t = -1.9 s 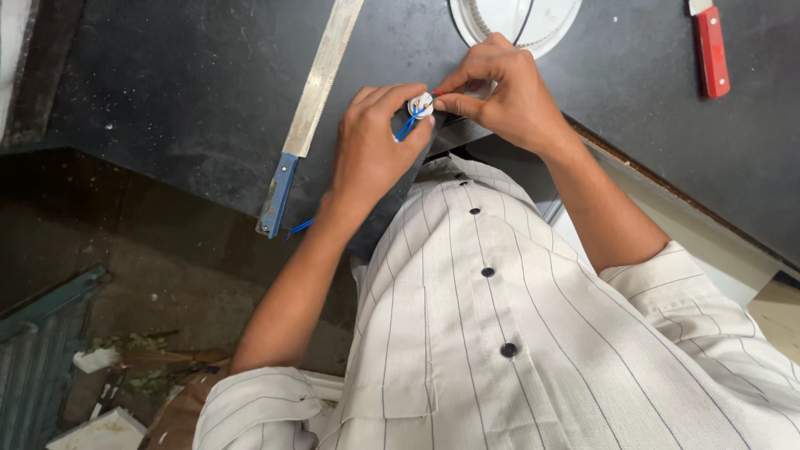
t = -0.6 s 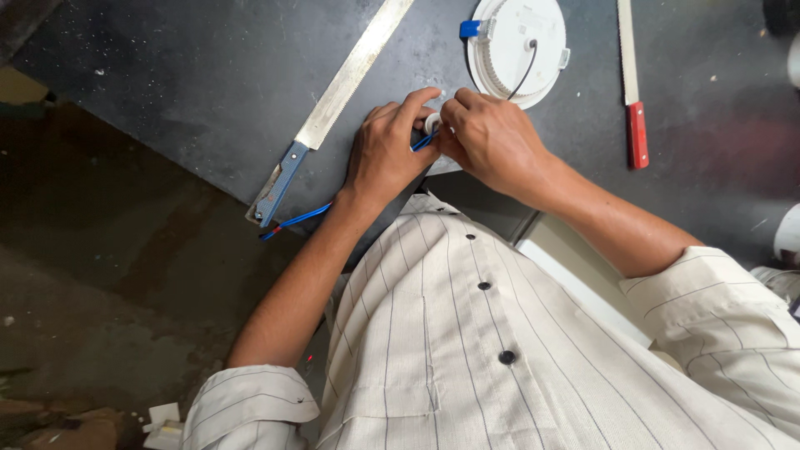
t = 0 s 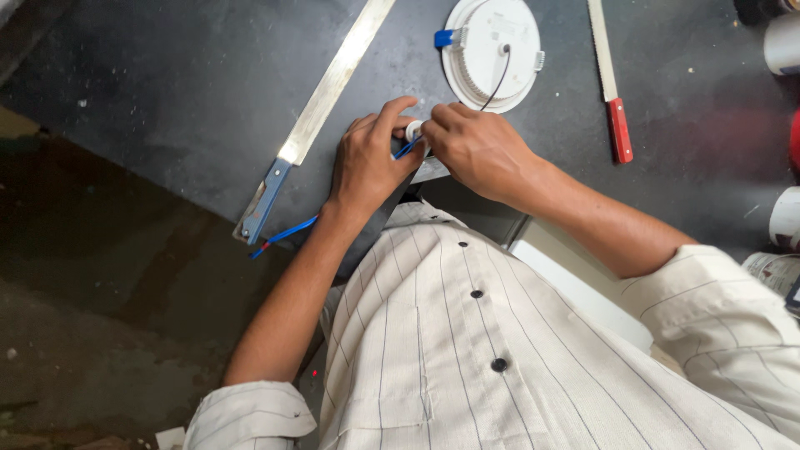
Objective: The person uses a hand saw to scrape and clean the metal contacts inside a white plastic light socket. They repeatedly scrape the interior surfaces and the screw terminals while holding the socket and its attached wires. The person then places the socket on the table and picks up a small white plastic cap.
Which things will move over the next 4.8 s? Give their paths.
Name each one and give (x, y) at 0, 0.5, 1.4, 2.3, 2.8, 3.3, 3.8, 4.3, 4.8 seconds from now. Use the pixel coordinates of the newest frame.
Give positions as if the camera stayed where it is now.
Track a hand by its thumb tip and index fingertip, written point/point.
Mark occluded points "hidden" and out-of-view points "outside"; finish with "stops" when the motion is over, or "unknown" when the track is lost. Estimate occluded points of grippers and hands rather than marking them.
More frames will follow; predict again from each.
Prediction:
red-handled serrated knife: (608, 81) (608, 81) (608, 81) (600, 43) (557, 113) (561, 120) (565, 103) (566, 106) (509, 135)
white light socket with blue wires: (415, 131) (417, 141) (405, 152) (403, 123) (411, 130) (405, 126) (406, 130) (406, 134) (408, 136)
left hand: (421, 146)/(414, 101) (432, 158)/(423, 111) (429, 157)/(425, 108) (407, 133)/(399, 88) (409, 132)/(408, 88) (410, 134)/(408, 86) (406, 141)/(418, 92) stops
right hand: (438, 150)/(432, 131) (440, 166)/(438, 140) (434, 165)/(426, 135) (604, 17)/(604, 15) (510, 120)/(516, 112) (512, 125)/(518, 117) (503, 116)/(511, 106) (507, 117)/(518, 110) (470, 148)/(480, 126)

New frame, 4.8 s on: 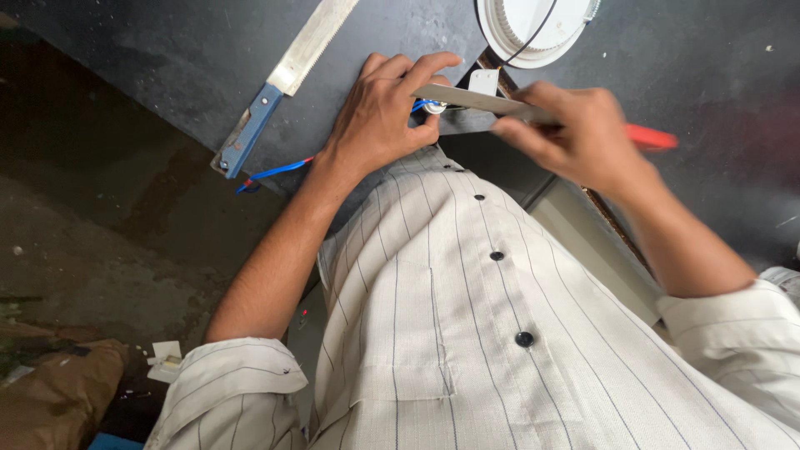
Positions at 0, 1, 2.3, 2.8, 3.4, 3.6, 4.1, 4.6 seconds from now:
red-handled serrated knife: (550, 117) (622, 124) (539, 193) (470, 212) (450, 208) (440, 207) (431, 213) (431, 207)
left hand: (431, 115)/(453, 58) (434, 113)/(448, 42) (435, 114)/(454, 50) (441, 112)/(448, 57) (407, 93)/(470, 57) (414, 108)/(459, 76) (402, 114)/(461, 59) (425, 125)/(448, 63)
right hand: (501, 127)/(516, 103) (540, 119)/(557, 107) (505, 168)/(524, 180) (453, 184)/(463, 192) (438, 180)/(444, 193) (434, 179)/(440, 195) (423, 179)/(432, 194) (422, 177)/(428, 194)

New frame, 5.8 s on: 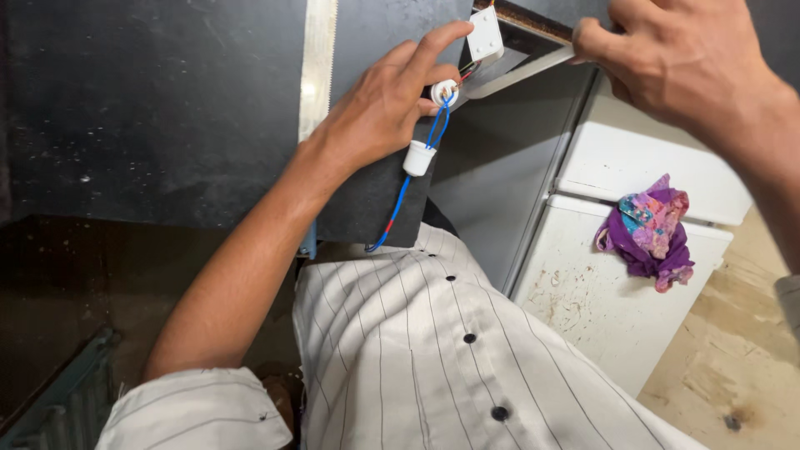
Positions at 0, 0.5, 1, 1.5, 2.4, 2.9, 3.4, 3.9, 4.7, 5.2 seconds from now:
red-handled serrated knife: (619, 40) (600, 31) (598, 31) (627, 74) (530, 223) (523, 182) (533, 180) (540, 176) (544, 184) (542, 186)
white light socket with blue wires: (445, 94) (451, 102) (451, 103) (453, 104) (450, 107) (460, 118) (458, 114) (439, 100) (419, 79) (454, 96)
left hand: (428, 102)/(462, 24) (438, 110)/(469, 37) (443, 112)/(472, 39) (439, 109)/(472, 40) (442, 118)/(462, 41) (455, 137)/(481, 53) (457, 136)/(446, 78) (430, 104)/(443, 89) (399, 85)/(427, 74) (455, 107)/(441, 79)
right hand: (603, 55)/(605, 41) (595, 52)/(578, 34) (605, 56)/(578, 32) (593, 88)/(590, 83) (513, 192)/(509, 214) (505, 157)/(508, 167) (520, 161)/(518, 183) (529, 152)/(524, 177) (533, 160)/(518, 177) (528, 165)/(518, 183)

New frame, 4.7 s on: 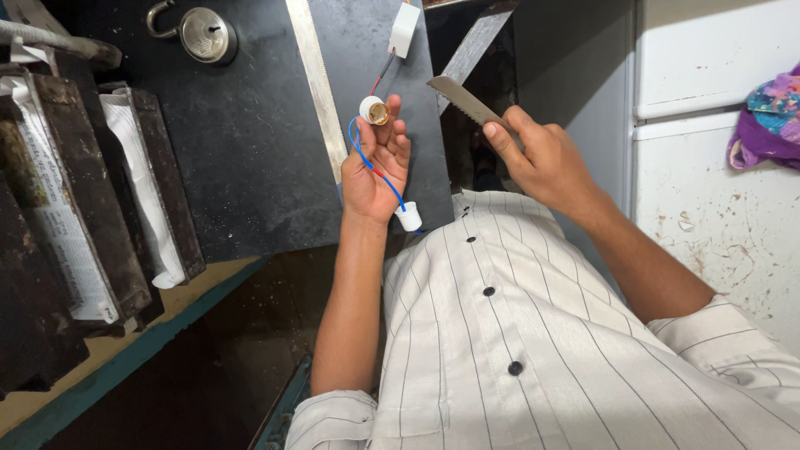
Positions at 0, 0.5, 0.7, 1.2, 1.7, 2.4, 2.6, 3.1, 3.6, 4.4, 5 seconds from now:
red-handled serrated knife: (522, 144) (521, 146) (528, 153) (466, 124) (452, 114) (427, 90) (419, 89) (429, 91) (528, 90) (529, 85) outside
white light socket with blue wires: (374, 111) (394, 112) (392, 111) (399, 117) (391, 124) (375, 125) (374, 125) (361, 126) (347, 134) (363, 124) (407, 139)
left hand: (360, 123)/(378, 105) (394, 121)/(384, 105) (400, 124)/(377, 100) (410, 129)/(387, 103) (405, 133)/(385, 107) (390, 130)/(369, 106) (384, 130)/(372, 110) (336, 135)/(371, 109) (337, 145)/(345, 115) (351, 132)/(365, 107) (382, 123)/(427, 140)
right hand: (488, 129)/(502, 147) (487, 135)/(503, 152) (486, 137)/(508, 151) (424, 131)/(438, 121) (417, 127)/(420, 124) (400, 126)/(401, 116) (398, 126)/(398, 114) (405, 130)/(410, 93) (459, 107)/(484, 100) (460, 105)/(479, 99) (508, 18)/(474, 22)

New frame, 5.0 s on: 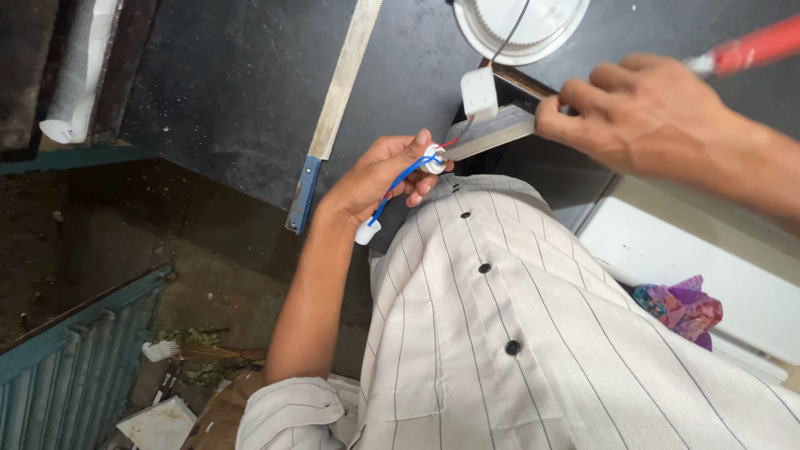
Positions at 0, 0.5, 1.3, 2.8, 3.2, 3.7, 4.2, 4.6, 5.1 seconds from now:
red-handled serrated knife: (625, 95) (518, 134) (490, 141) (552, 202) (557, 208) (570, 181) (611, 156) (577, 157) (592, 222)
white light socket with blue wires: (434, 159) (432, 132) (439, 139) (423, 139) (424, 143) (426, 140) (436, 156) (431, 145) (435, 143)
left hand: (427, 131)/(445, 170) (427, 129)/(439, 119) (434, 129)/(441, 133) (439, 156)/(413, 139) (440, 155)/(414, 149) (425, 145)/(420, 134) (422, 139)/(436, 161) (426, 146)/(427, 138) (447, 158)/(421, 143)
right hand: (579, 122)/(557, 106) (472, 146)/(476, 135) (465, 154)/(453, 126) (518, 171)/(533, 209) (513, 176)/(529, 212) (515, 172)/(547, 182) (526, 165)/(567, 159) (526, 160)/(562, 174) (526, 176)/(557, 216)

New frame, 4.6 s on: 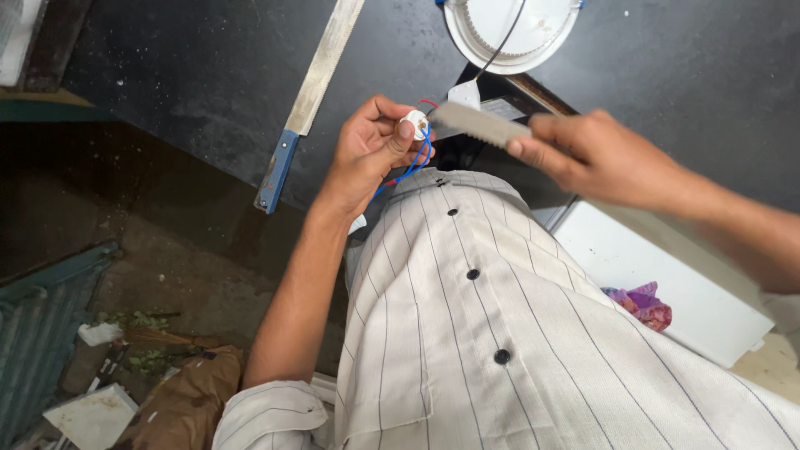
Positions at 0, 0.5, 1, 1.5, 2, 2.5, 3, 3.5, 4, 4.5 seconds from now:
red-handled serrated knife: (562, 150) (572, 217) (569, 224) (556, 218) (549, 198) (572, 124) (506, 105) (481, 145) (507, 92) (495, 122)
white light socket with blue wires: (415, 125) (420, 123) (427, 119) (429, 114) (425, 110) (432, 115) (432, 122) (429, 133) (432, 126) (436, 133)
left hand: (410, 125)/(411, 117) (430, 141)/(405, 122) (439, 135)/(413, 124) (444, 127)/(415, 123) (423, 114)/(409, 112) (425, 109)/(424, 109) (436, 125)/(426, 112) (426, 113)/(424, 135) (437, 132)/(428, 121) (422, 123)/(431, 127)
right hand: (513, 149)/(545, 166) (511, 166)/(538, 208) (514, 166)/(513, 212) (501, 171)/(505, 206) (504, 169)/(513, 185) (520, 128)/(523, 137) (455, 135)/(461, 129) (454, 148)/(450, 130) (452, 139)/(463, 133) (465, 143)/(462, 126)

